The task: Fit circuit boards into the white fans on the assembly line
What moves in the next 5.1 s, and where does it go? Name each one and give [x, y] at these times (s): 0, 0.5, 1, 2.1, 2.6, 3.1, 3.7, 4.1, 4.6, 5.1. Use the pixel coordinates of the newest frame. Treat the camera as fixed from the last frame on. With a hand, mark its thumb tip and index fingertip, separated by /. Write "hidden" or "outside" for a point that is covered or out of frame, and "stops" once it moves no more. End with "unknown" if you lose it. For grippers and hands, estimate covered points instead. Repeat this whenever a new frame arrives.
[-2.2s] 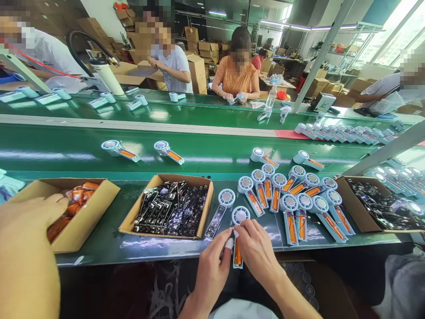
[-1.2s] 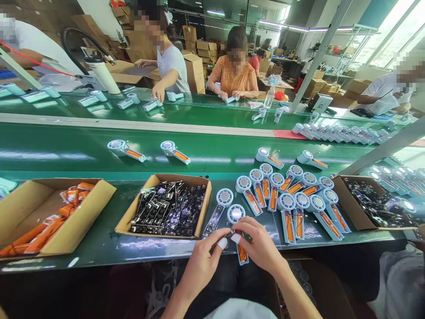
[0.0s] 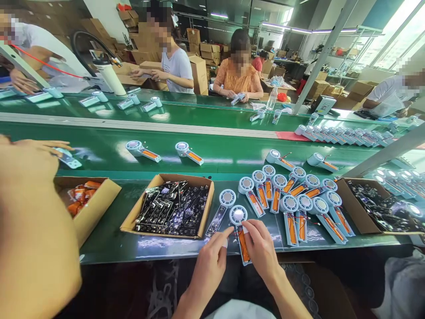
white handheld fan: [241, 230] [239, 230] [240, 233] [235, 242] [231, 237] [231, 241] [232, 235] [233, 230] [250, 223] [247, 217]
black circuit board: [224, 239] [224, 244] [225, 241] [257, 257] [242, 250] [239, 250] [242, 251] [239, 244] [254, 237] [251, 229]
left hand: [220, 244]/[234, 229] [224, 244]/[232, 232] [224, 242]/[235, 234] [228, 230]/[244, 236] [231, 238]/[229, 230] [230, 237]/[238, 230] [230, 238]/[230, 228] [235, 239]/[226, 225] [233, 236]/[238, 230] [224, 236]/[224, 221]
right hand: [248, 229]/[238, 224] [239, 232]/[229, 231] [237, 232]/[230, 233] [245, 242]/[244, 235] [249, 249]/[244, 255] [236, 246]/[247, 271] [242, 257]/[238, 237] [243, 254]/[237, 229] [254, 251]/[260, 226] [253, 237]/[250, 223]

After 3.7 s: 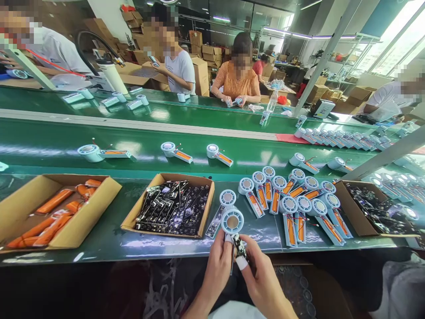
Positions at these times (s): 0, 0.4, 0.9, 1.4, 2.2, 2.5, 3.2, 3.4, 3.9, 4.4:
white handheld fan: [232, 235] [233, 231] [251, 225] [249, 218] [249, 220] [249, 218] stops
black circuit board: [242, 251] [238, 245] [254, 237] [251, 230] stops
left hand: [230, 238]/[230, 229] [234, 240]/[226, 225] [233, 236]/[238, 230] [224, 236]/[224, 221] [223, 236]/[224, 220] [224, 239]/[224, 222] [223, 235]/[225, 216] [223, 232]/[226, 216] stops
right hand: [241, 257]/[238, 237] [242, 255]/[237, 229] [254, 251]/[260, 227] [253, 238]/[250, 223] [252, 240]/[249, 227] [252, 240]/[249, 227] [252, 239]/[247, 222] stops

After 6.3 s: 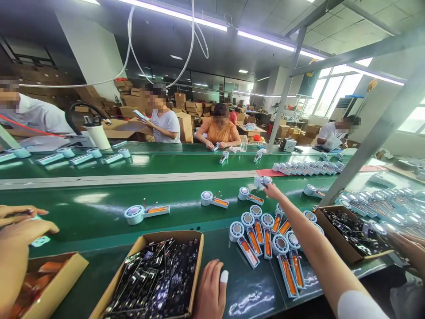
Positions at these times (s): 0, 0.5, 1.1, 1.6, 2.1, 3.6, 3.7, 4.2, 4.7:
white handheld fan: [266, 183] [281, 197] stops
white handheld fan: [258, 183] [275, 197] stops
white handheld fan: [212, 199] [212, 199] [206, 197] [226, 272] [228, 277] [227, 274] [226, 275] stops
white handheld fan: [249, 196] [251, 194] [217, 190] [239, 255] [239, 259] stops
black circuit board: hidden hidden hidden hidden [151, 253] [213, 286] [213, 292] [219, 289] [210, 299]
left hand: [220, 275]/[224, 263] [220, 274]/[224, 263] [221, 276]/[228, 267] [151, 265]/[158, 255] [154, 252]/[156, 249] [217, 282]/[217, 268] [218, 287]/[221, 277] [223, 281]/[228, 280] [219, 288]/[221, 286]
right hand: [259, 188]/[261, 185] [256, 200]/[255, 196] [213, 203]/[216, 199] [234, 288]/[232, 275] [262, 289]/[254, 288] [241, 284]/[233, 272] [235, 278]/[226, 271] [234, 273]/[229, 273] [231, 286]/[218, 283]

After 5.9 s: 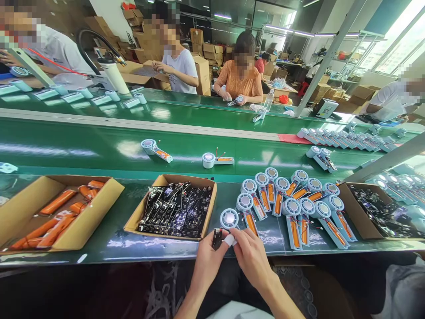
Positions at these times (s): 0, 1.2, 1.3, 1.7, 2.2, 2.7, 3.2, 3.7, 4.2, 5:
black circuit board: [217, 238] [221, 231] [220, 234] [222, 236] [224, 235] [225, 235] [225, 235] [226, 235] [225, 236] [218, 237]
left hand: [232, 234]/[231, 239] [221, 234]/[226, 227] [223, 235]/[229, 232] [222, 239]/[230, 240] [221, 242]/[230, 239] [221, 240]/[229, 240] [220, 241]/[227, 248] [220, 240]/[228, 244] [221, 239]/[229, 245] [216, 241]/[220, 227]
right hand: [235, 239]/[226, 231] [238, 236]/[229, 237] [237, 235]/[229, 237] [236, 233]/[232, 239] [237, 234]/[234, 239] [236, 235]/[234, 240] [237, 235]/[234, 240] [239, 233]/[233, 235] [236, 232]/[227, 234] [234, 232]/[229, 227]

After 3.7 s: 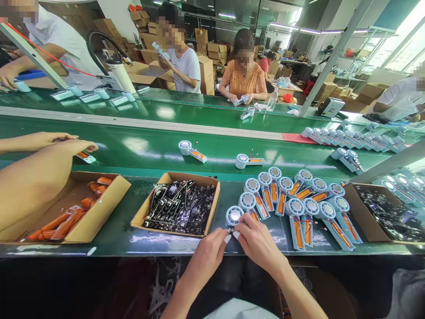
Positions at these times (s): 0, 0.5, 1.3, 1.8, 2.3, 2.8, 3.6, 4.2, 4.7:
black circuit board: [228, 233] [227, 234] [220, 235] [221, 240] stops
left hand: [222, 238]/[231, 243] [223, 237]/[231, 243] [219, 239]/[223, 225] [222, 243]/[227, 234] [227, 238]/[229, 244] [221, 244]/[223, 232] [221, 242]/[230, 235] [217, 248]/[229, 230] [216, 250]/[233, 237]
right hand: [242, 231]/[236, 234] [239, 231]/[229, 233] [237, 230]/[232, 225] [237, 233]/[227, 232] [234, 240]/[225, 242] [237, 233]/[229, 234] [236, 233]/[226, 235] [249, 244]/[233, 247] [239, 229]/[235, 229]

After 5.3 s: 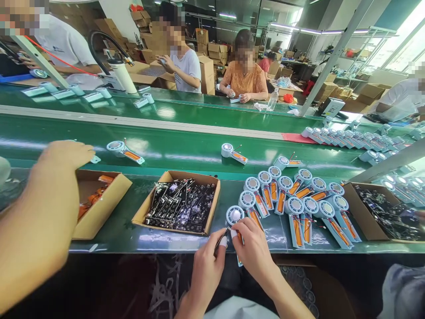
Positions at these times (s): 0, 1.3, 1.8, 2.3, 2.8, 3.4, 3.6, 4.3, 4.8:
white handheld fan: [237, 230] [237, 233] [237, 234] [235, 239] [235, 237] [231, 234] [230, 234] [235, 235] [237, 229]
black circuit board: [220, 241] [222, 238] [226, 238] [248, 264] [253, 261] [250, 239] [242, 237] [242, 242] [246, 245]
left hand: [220, 243]/[227, 232] [219, 240]/[230, 233] [223, 242]/[232, 233] [227, 228]/[240, 237] [236, 236]/[243, 227] [234, 234]/[234, 227] [231, 233]/[230, 226] [234, 238]/[238, 225] [235, 233]/[233, 223]
right hand: [238, 233]/[230, 233] [234, 234]/[224, 233] [233, 234]/[227, 234] [235, 244]/[234, 247] [251, 231]/[246, 233] [247, 242]/[246, 222] [251, 239]/[245, 241] [241, 238]/[244, 254] [243, 252]/[242, 232]

